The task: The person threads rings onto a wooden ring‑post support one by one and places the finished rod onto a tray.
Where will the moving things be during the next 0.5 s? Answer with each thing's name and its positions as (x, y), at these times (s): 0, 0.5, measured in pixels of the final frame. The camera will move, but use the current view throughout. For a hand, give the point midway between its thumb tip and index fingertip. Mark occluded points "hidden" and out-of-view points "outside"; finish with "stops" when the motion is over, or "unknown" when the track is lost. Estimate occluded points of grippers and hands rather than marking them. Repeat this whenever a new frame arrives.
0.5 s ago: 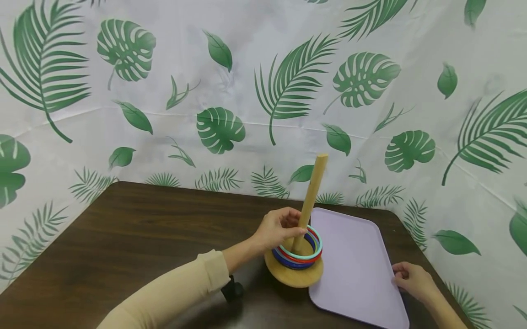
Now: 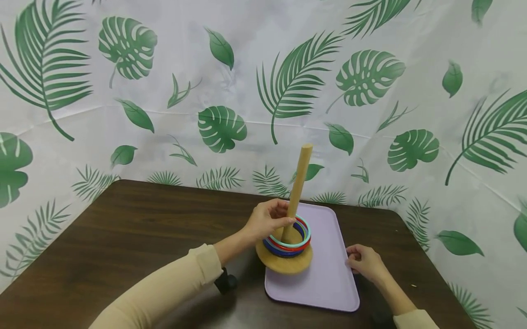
wooden post with colored rings: (289, 226) (279, 220)
lavender plastic tray: (315, 252) (282, 244)
left hand: (296, 215) (286, 210)
right hand: (349, 258) (321, 249)

